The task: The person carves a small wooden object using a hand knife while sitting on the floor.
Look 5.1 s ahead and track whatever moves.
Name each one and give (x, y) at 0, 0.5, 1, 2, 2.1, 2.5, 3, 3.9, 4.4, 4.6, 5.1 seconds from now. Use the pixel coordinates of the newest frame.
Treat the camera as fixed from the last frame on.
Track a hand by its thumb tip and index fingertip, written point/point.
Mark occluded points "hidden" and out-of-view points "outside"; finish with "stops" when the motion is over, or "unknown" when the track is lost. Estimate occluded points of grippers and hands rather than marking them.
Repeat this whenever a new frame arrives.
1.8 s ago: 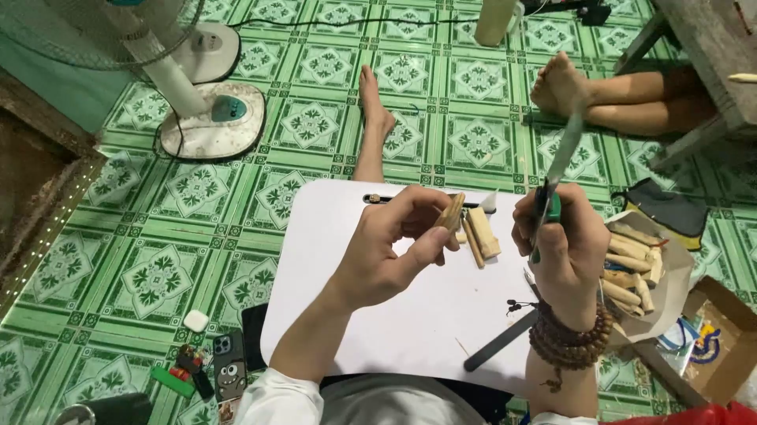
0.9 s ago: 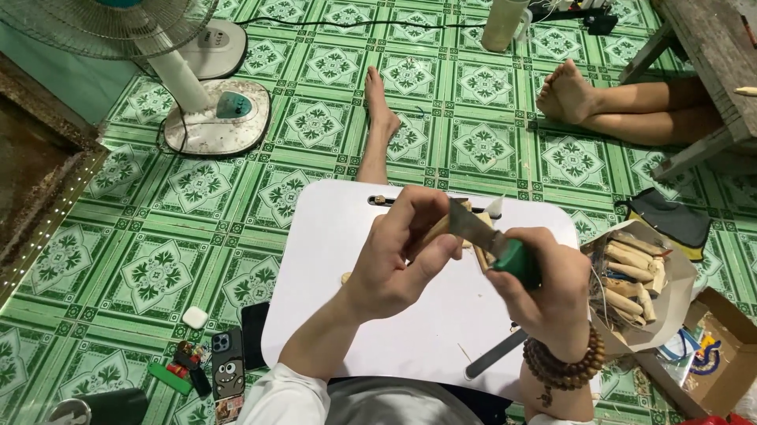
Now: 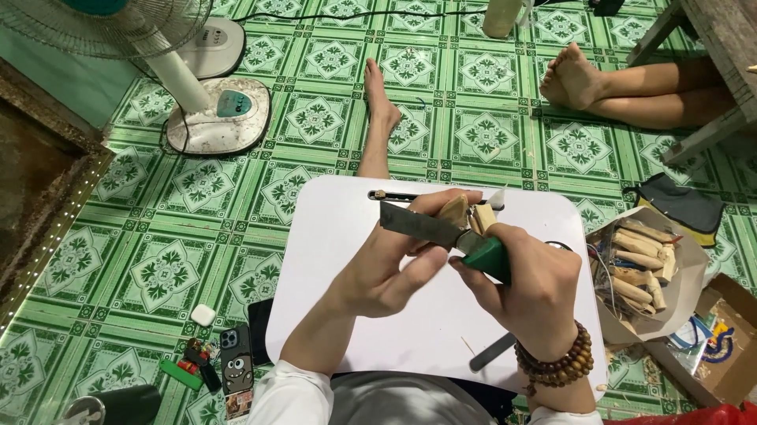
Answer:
green-handled knife: (455, 237) (461, 236) (461, 228) (544, 217) (550, 215) (519, 239) (464, 244) (451, 229) (469, 235) (452, 242) (449, 240)
tapered pale wooden stick: (450, 216) (456, 215) (455, 209) (430, 224) (430, 225) (447, 220) (456, 221) (446, 212) (438, 211) (440, 220) (447, 220)
left hand: (435, 254)/(468, 196) (471, 251)/(465, 201) (470, 240)/(460, 204) (409, 204)/(465, 202) (412, 211)/(466, 203) (436, 230)/(475, 205) (469, 265)/(471, 208) (461, 245)/(452, 208) (464, 260)/(447, 201) (466, 268)/(449, 212) (470, 263)/(464, 212)
right hand: (456, 256)/(489, 231) (466, 232)/(491, 235) (485, 213)/(500, 234) (539, 243)/(521, 216) (543, 247)/(525, 221) (522, 280)/(520, 242) (471, 266)/(498, 244) (455, 247)/(496, 234) (470, 261)/(492, 232) (456, 264)/(480, 240) (441, 258)/(485, 248)

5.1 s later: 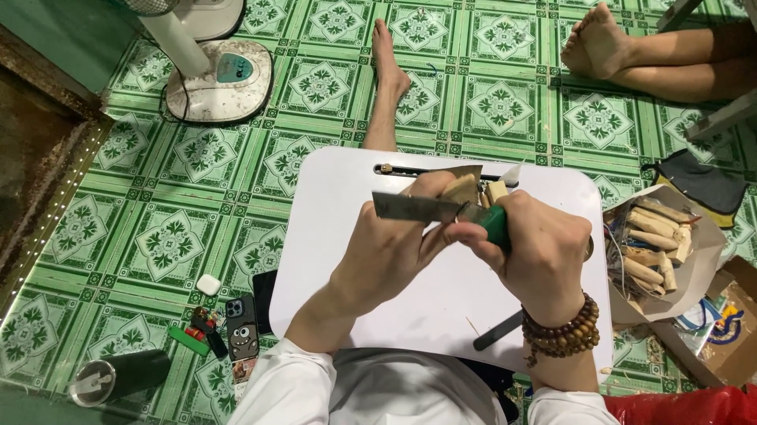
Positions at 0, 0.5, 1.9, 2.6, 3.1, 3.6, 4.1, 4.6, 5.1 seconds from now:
green-handled knife: (459, 213) (456, 197) (556, 176) (471, 219) (465, 218) (467, 223) (526, 181) (479, 206) (468, 214)
tapered pale wooden stick: (458, 190) (451, 181) (448, 191) (462, 198) (457, 201) (460, 206) (451, 202) (462, 186) (461, 189)
left hand: (481, 237)/(476, 182) (473, 213)/(470, 203) (441, 219)/(455, 182) (481, 247)/(485, 189) (476, 226)/(463, 208) (479, 231)/(468, 218) (478, 218)/(469, 189) (457, 241)/(471, 165) (468, 230)/(470, 172)
right hand: (449, 231)/(497, 221) (459, 211)/(504, 195) (548, 211)/(553, 199) (473, 249)/(503, 217) (468, 251)/(507, 216) (469, 252)/(502, 211) (502, 214)/(539, 181) (474, 226)/(515, 201) (465, 226)/(514, 215)

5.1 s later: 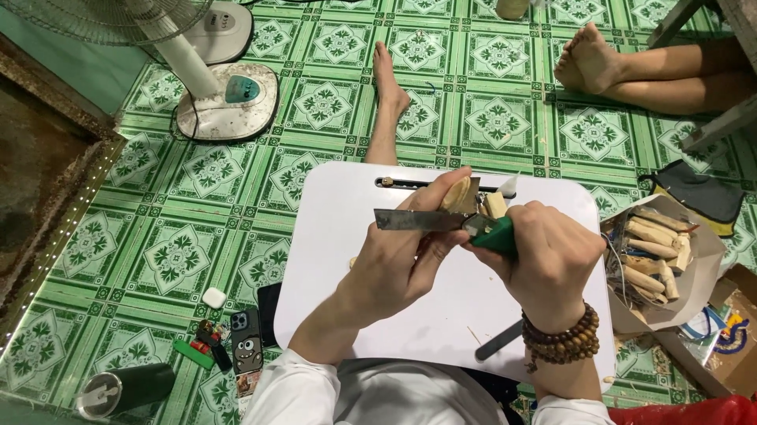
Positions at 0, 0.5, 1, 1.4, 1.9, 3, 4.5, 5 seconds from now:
green-handled knife: (464, 222) (514, 206) (478, 214) (460, 225) (501, 208) (459, 216) (533, 204) (477, 227)
tapered pale wooden stick: (455, 197) (451, 214) (459, 196) (453, 197) (442, 216) (451, 196) (439, 214) (456, 207)
left hand: (464, 236)/(464, 181) (479, 238)/(470, 178) (462, 248)/(472, 173) (463, 243)/(466, 202) (484, 239)/(473, 181) (473, 230)/(458, 175) (477, 246)/(464, 185) (450, 230)/(465, 209)
right hand: (461, 233)/(508, 222) (496, 217)/(536, 210) (472, 235)/(511, 212) (460, 241)/(504, 227) (484, 222)/(528, 215) (459, 229)/(504, 217) (512, 221)/(548, 207) (470, 249)/(507, 228)

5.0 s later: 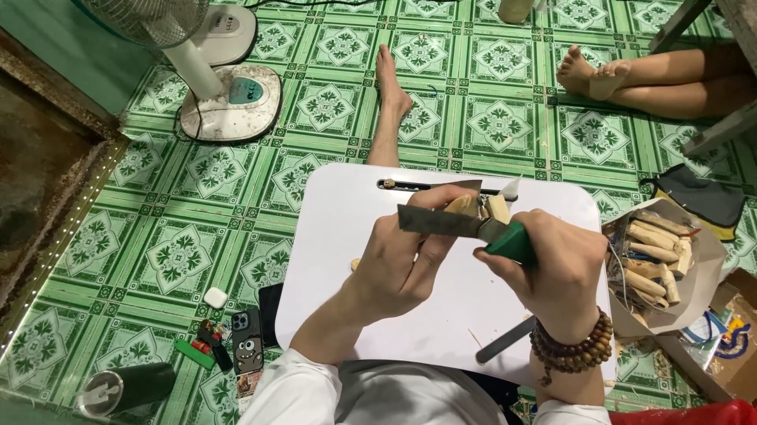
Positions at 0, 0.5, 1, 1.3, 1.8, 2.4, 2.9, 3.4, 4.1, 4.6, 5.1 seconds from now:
green-handled knife: (479, 228) (470, 237) (500, 215) (472, 239) (462, 233) (535, 195) (555, 212) (604, 200) (462, 218) (465, 218) (521, 181)
tapered pale wooden stick: (459, 208) (453, 218) (441, 239) (444, 222) (449, 213) (445, 202) (455, 207) (492, 216) (471, 171) (474, 169) (480, 190)
left hand: (453, 230)/(468, 210) (475, 257)/(465, 216) (478, 254)/(453, 241) (476, 267)/(460, 232) (482, 247)/(456, 224) (442, 214)/(464, 208) (443, 216)/(457, 185) (455, 233)/(489, 205) (432, 220)/(457, 163) (439, 235)/(458, 180) (457, 235)/(467, 175)
right hand: (472, 250)/(509, 229) (461, 252)/(506, 240) (485, 232)/(522, 221) (473, 268)/(501, 238) (461, 255)/(502, 234) (519, 225)/(534, 214) (498, 234)/(495, 217) (535, 216)/(525, 204) (472, 247)/(481, 205) (469, 236)/(489, 209) (513, 205)/(537, 178)

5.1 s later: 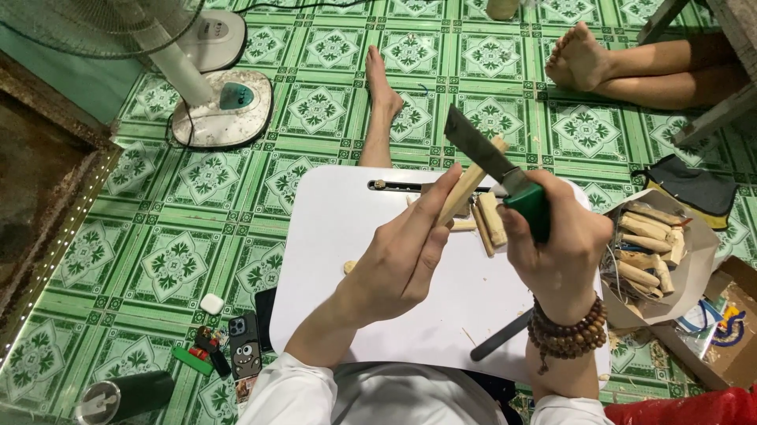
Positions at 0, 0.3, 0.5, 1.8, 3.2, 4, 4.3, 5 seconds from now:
green-handled knife: (509, 175) (513, 180) (595, 182) (452, 209) (446, 228) (533, 170) (537, 181) (444, 225)
tapered pale wooden stick: (467, 185) (470, 188) (482, 204) (451, 172) (451, 179) (447, 207) (452, 188) (444, 172)
left hand: (445, 231)/(453, 171) (435, 230)/(462, 169) (438, 236)/(474, 192) (445, 216)/(450, 166) (433, 247)/(442, 173) (459, 234)/(453, 188) (443, 250)/(458, 168) (441, 253)/(441, 157)
right hand: (501, 199)/(524, 172) (502, 210)/(519, 182) (541, 219)/(555, 154) (456, 234)/(474, 192) (459, 247)/(471, 213) (530, 202)/(550, 169) (539, 219)/(547, 184) (462, 249)/(474, 217)

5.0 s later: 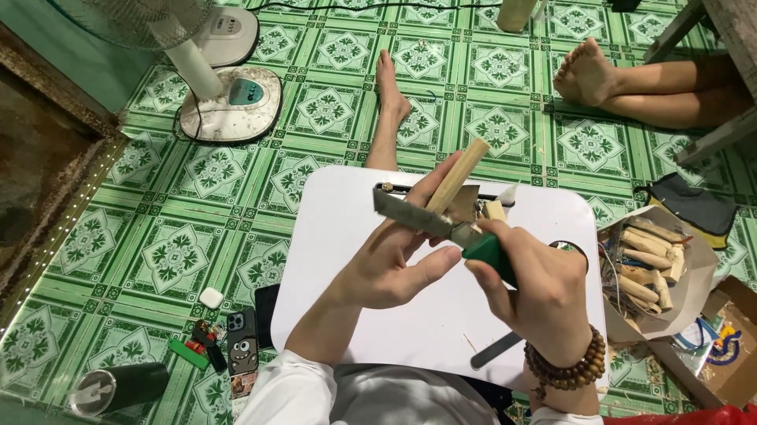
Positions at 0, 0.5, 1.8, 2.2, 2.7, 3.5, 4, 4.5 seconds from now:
green-handled knife: (453, 230) (453, 227) (453, 219) (460, 216) (547, 179) (458, 218) (501, 202) (573, 170)
tapered pale wooden stick: (455, 178) (458, 182) (454, 176) (448, 189) (450, 204) (459, 179) (452, 204) (450, 223)
left hand: (449, 257)/(453, 164) (456, 242)/(455, 174) (455, 233)/(453, 174) (465, 233)/(449, 173) (460, 240)/(459, 178) (457, 233)/(453, 175) (483, 255)/(458, 184) (461, 247)/(457, 208)
right hand: (470, 254)/(483, 224) (464, 244)/(486, 215) (467, 242)/(487, 208) (468, 238)/(491, 206) (543, 206)/(560, 182) (468, 241)/(491, 209) (504, 227)/(527, 198) (560, 206)/(579, 180)

